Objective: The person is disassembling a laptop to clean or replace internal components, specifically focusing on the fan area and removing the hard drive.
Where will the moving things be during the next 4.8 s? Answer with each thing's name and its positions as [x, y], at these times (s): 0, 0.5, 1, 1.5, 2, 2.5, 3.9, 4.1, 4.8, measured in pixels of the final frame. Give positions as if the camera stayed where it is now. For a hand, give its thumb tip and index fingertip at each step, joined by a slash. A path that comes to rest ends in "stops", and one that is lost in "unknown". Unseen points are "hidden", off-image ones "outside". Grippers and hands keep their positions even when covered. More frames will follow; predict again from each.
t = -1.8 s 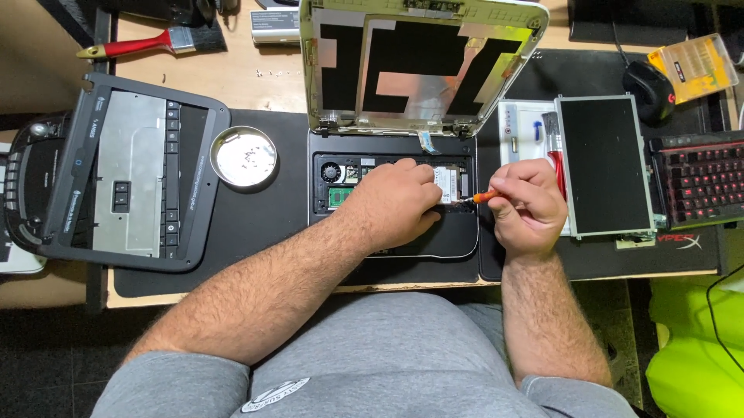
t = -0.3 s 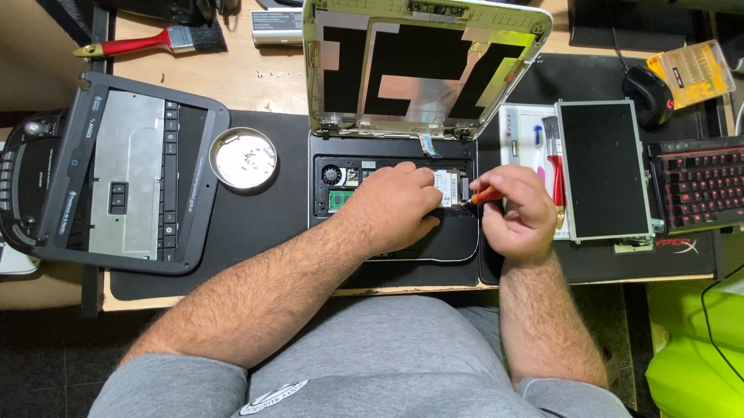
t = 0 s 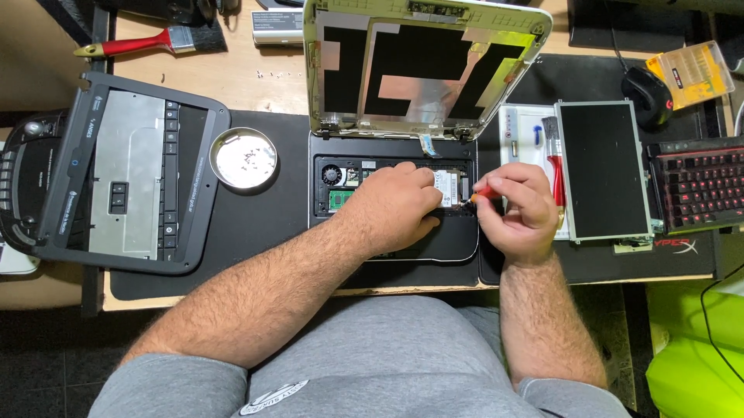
orange screwdriver: [484, 194] [487, 196] [489, 197] [492, 196] [494, 196] [493, 197] [495, 194] [492, 195] [456, 177]
left hand: [435, 220]/[433, 201] [435, 220]/[433, 201] [435, 221]/[433, 201] [434, 221]/[434, 200] [433, 220]/[432, 201] [432, 221]/[431, 201] [278, 143]/[276, 144] [233, 150]/[236, 145] [348, 179]/[355, 163]
right hand: [473, 190]/[488, 179] [476, 197]/[492, 184] [486, 197]/[495, 184] [476, 191]/[497, 175] [484, 190]/[495, 175] [486, 192]/[495, 180] [488, 189]/[517, 181] [482, 190]/[511, 181] [444, 179]/[447, 164]

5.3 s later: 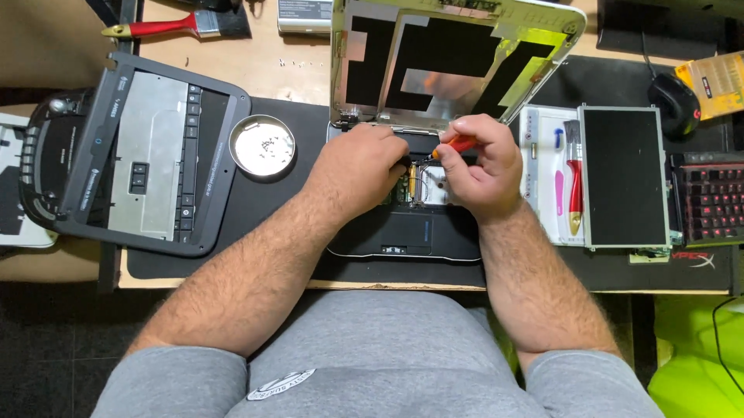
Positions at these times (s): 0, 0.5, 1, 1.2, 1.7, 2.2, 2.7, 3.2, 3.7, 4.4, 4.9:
orange screwdriver: [451, 147] [440, 147] [438, 147] [438, 149] [437, 150] [436, 151] [436, 151] stops
right hand: [439, 142]/[456, 123] [420, 147]/[433, 128] [421, 146]/[430, 129] [420, 149]/[428, 130] [420, 149]/[428, 132] [419, 149]/[427, 136] [418, 150]/[424, 137] [417, 151]/[424, 139] [418, 148]/[423, 138] [417, 151]/[423, 139] [425, 156]/[417, 128]

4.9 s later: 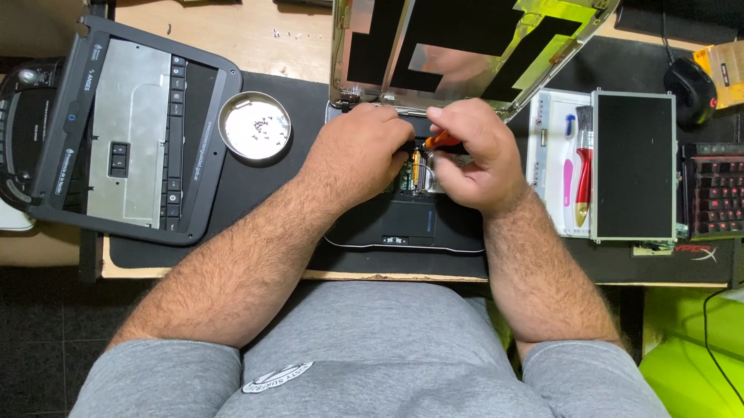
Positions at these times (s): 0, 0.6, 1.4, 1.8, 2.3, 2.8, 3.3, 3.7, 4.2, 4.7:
orange screwdriver: [439, 140] [442, 139] [442, 139] [562, 142] [501, 179] [496, 179] [512, 174] [510, 173] stops
silver laptop hard drive: [435, 179] [435, 179] [435, 179] [435, 179] [435, 179] [441, 174] [443, 174] [446, 177] [503, 189] [533, 190]
left hand: [402, 155]/[402, 141] [402, 155]/[401, 143] [401, 156]/[403, 141] [403, 158]/[398, 148] [394, 174]/[400, 147] [392, 175]/[400, 154] [392, 175]/[396, 151] [403, 160]/[398, 159] [427, 180]/[410, 158] [421, 136]/[420, 157]
right hand: [432, 142]/[426, 112] [441, 140]/[438, 116] [447, 138]/[435, 122] [543, 149]/[570, 124] [484, 179]/[495, 189] [486, 176]/[489, 184] [493, 174]/[496, 180] stops

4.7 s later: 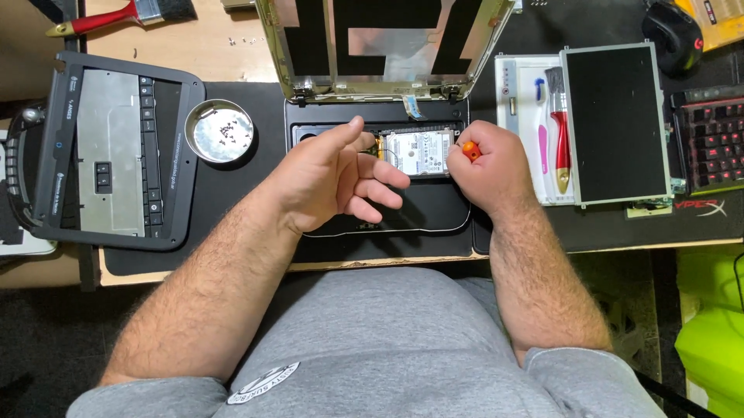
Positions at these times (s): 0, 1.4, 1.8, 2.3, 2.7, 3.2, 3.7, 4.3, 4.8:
orange screwdriver: [470, 150] [467, 140] [468, 138] [471, 135] [470, 136] [472, 134] [469, 133] [459, 141] [451, 141]
silver laptop hard drive: [417, 153] [383, 149] [370, 151] [374, 158] [373, 162] [367, 162] [359, 157] [352, 155] [350, 151]
left hand: [357, 120]/[380, 143] [362, 143]/[361, 138] [366, 143]/[360, 144] [371, 154]/[365, 143] [373, 155]/[364, 144] [373, 155]/[364, 144] [374, 152]/[363, 141] stops
right hand: [455, 151]/[460, 160] [455, 149]/[450, 116] [454, 150]/[452, 117] [453, 149]/[452, 120] [451, 149]/[449, 119] [451, 146]/[449, 118] [449, 144]/[447, 114] [438, 186]/[433, 119] [441, 179]/[430, 123]

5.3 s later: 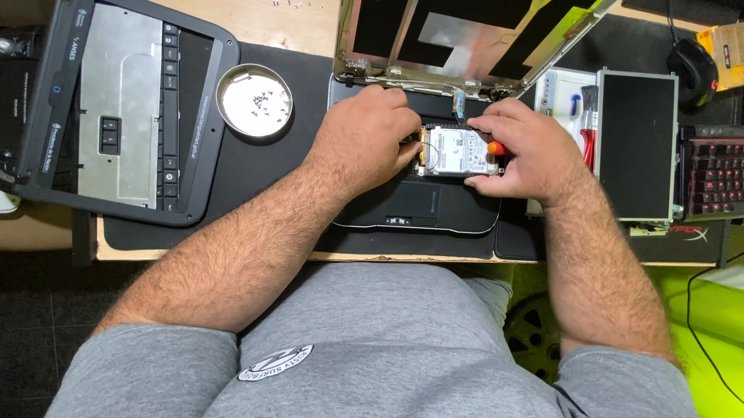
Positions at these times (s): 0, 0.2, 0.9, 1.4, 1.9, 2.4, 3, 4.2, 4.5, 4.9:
orange screwdriver: [496, 149] [498, 150] [501, 152] [496, 154] [497, 153] [491, 142] [524, 144] [446, 202] [431, 241] [480, 229]
silver laptop hard drive: [458, 151] [458, 152] [458, 151] [456, 153] [457, 153] [460, 153] [484, 148] [401, 166] [228, 155] [75, 80]
left hand: [416, 143]/[404, 136] [418, 142]/[405, 136] [414, 150]/[406, 132] [416, 141]/[409, 135] [412, 132]/[404, 132] [414, 142]/[406, 137] [427, 149]/[415, 129] [361, 169]/[373, 151] [187, 139]/[187, 97] [127, 110]/[19, 38]
right hand: [472, 178]/[472, 124] [472, 182]/[476, 124] [463, 182]/[475, 112] [466, 186]/[473, 115] [465, 185]/[474, 119] [475, 186]/[478, 126] [501, 180]/[507, 115] [388, 233]/[445, 164] [395, 252]/[409, 206] [448, 234]/[464, 202]

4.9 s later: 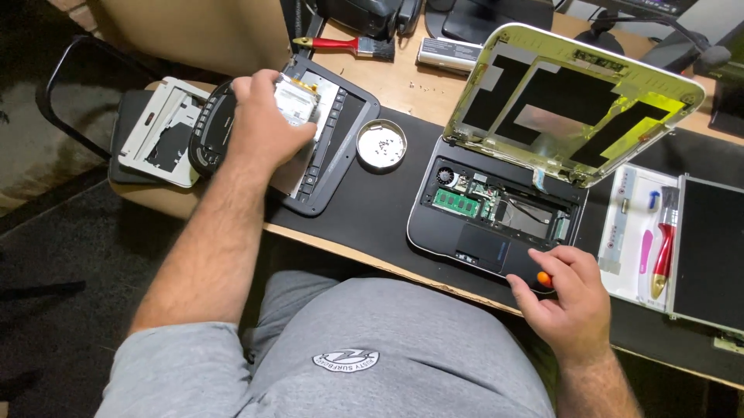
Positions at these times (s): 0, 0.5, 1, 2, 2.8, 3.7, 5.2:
orange screwdriver: [544, 280] [635, 329] [647, 311] [625, 294] [619, 292] [625, 296] [626, 294]
silver laptop hard drive: [291, 107] [298, 95] [308, 106] stops
left hand: [311, 129]/[275, 80] [315, 106]/[279, 84] [463, 239]/[474, 218] [466, 252]/[473, 231] [460, 247]/[465, 219] [459, 265]/[466, 226] [460, 258]/[471, 222]
right hand: [513, 278]/[533, 252] [618, 321]/[618, 300] [651, 326]/[657, 299] [647, 297]/[634, 284] [651, 291]/[640, 284] [651, 297]/[647, 290] [655, 294]/[641, 287]

